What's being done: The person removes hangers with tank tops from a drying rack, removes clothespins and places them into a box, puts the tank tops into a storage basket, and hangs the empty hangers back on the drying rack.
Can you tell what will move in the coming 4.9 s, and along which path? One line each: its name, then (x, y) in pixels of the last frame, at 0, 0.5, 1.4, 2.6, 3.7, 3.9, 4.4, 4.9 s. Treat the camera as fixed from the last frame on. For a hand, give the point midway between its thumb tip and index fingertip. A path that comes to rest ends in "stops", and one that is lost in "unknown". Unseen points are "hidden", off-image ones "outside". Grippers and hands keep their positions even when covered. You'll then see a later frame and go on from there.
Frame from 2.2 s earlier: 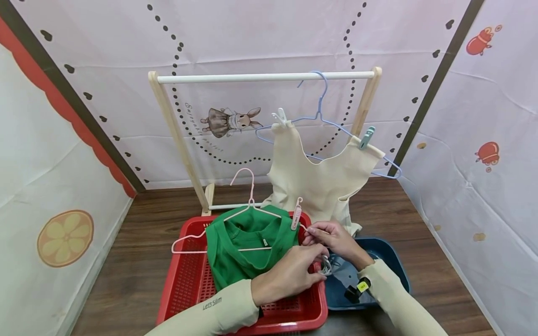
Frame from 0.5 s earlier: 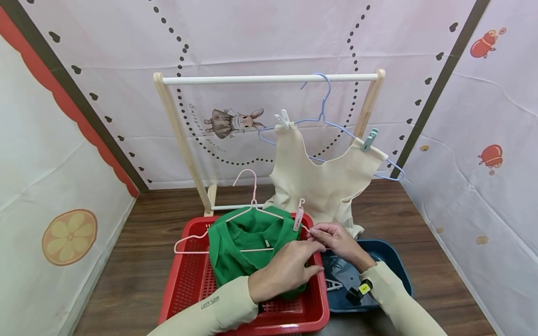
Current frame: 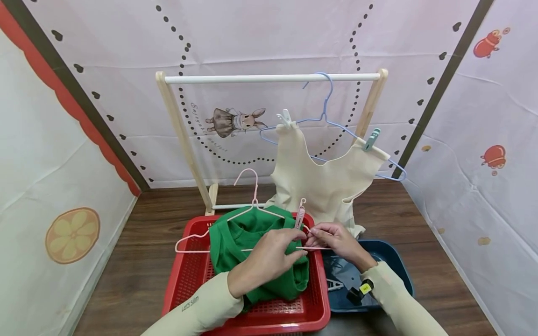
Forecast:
green tank top: (252, 250) (261, 264) (259, 259) (257, 259) stops
left hand: (297, 244) (271, 237) (225, 226) (209, 227) (207, 234) (206, 233) (202, 238) (203, 239)
right hand: (299, 233) (299, 233) (300, 233) (300, 234) (299, 234) (299, 234) (298, 226) (295, 216)

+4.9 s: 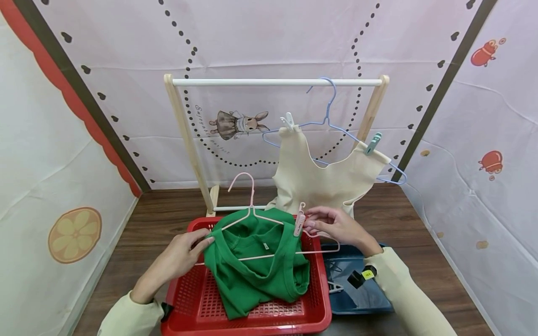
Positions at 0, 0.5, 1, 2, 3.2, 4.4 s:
right hand: (297, 218) (293, 214) (289, 214) (288, 217) (284, 224) (292, 221)

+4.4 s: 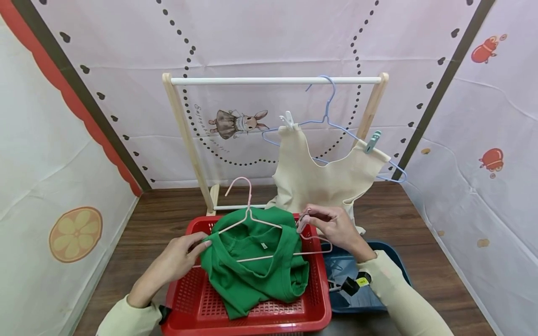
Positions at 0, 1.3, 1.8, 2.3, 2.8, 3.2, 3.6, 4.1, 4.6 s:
pink clothespin: (303, 222) (326, 220) (327, 220) (330, 221) (336, 226) (339, 232) (342, 238) (343, 244) (340, 251)
right hand: (292, 220) (315, 215) (317, 216) (320, 217) (325, 220) (326, 228) (329, 235) (329, 242) (327, 250)

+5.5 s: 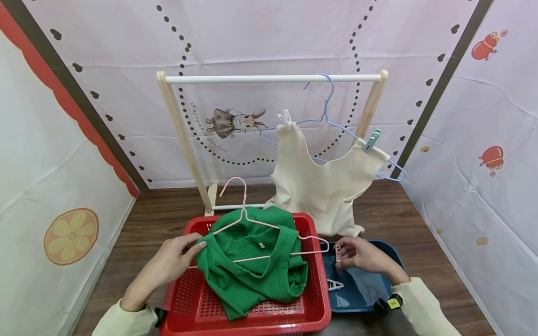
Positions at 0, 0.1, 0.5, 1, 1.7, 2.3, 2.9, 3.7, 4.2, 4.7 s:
pink clothespin: (338, 259) (338, 259) (338, 260) (327, 274) stops
pink wire hanger: (245, 234) (245, 234) (245, 235) (245, 234) (245, 235) (245, 235) (246, 236) (249, 238) (254, 239) (268, 233)
right hand: (324, 255) (325, 255) (324, 256) (325, 253) (317, 229) (295, 225) (269, 227) (250, 230) (255, 230) (270, 225)

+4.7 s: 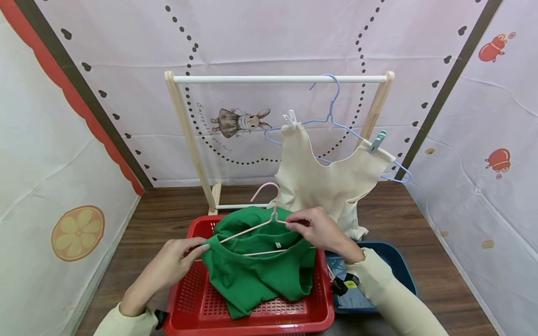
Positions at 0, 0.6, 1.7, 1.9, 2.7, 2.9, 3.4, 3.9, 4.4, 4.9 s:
pink wire hanger: (272, 232) (287, 231) (298, 227) (298, 224) (284, 218) (283, 217) (279, 210) (276, 195) (278, 189) (285, 184)
left hand: (202, 246) (199, 247) (192, 248) (190, 248) (192, 253) (193, 254) (195, 256) (197, 259) (198, 263) (198, 267)
right hand: (274, 225) (291, 224) (301, 219) (303, 217) (289, 218) (287, 217) (282, 214) (279, 207) (280, 200) (281, 194)

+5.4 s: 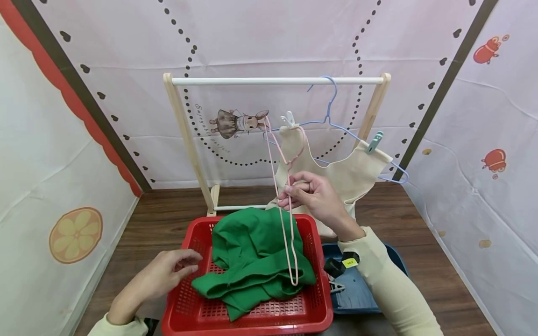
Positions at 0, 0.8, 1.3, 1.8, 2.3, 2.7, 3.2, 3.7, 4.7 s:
pink wire hanger: (283, 187) (280, 182) (277, 178) (269, 164) (261, 154) (255, 148) (244, 147) (233, 158) (228, 162)
left hand: (191, 263) (180, 241) (183, 240) stops
right hand: (275, 188) (267, 174) (262, 167) (253, 151) (245, 135) (236, 129) (226, 128) (216, 135) (286, 137)

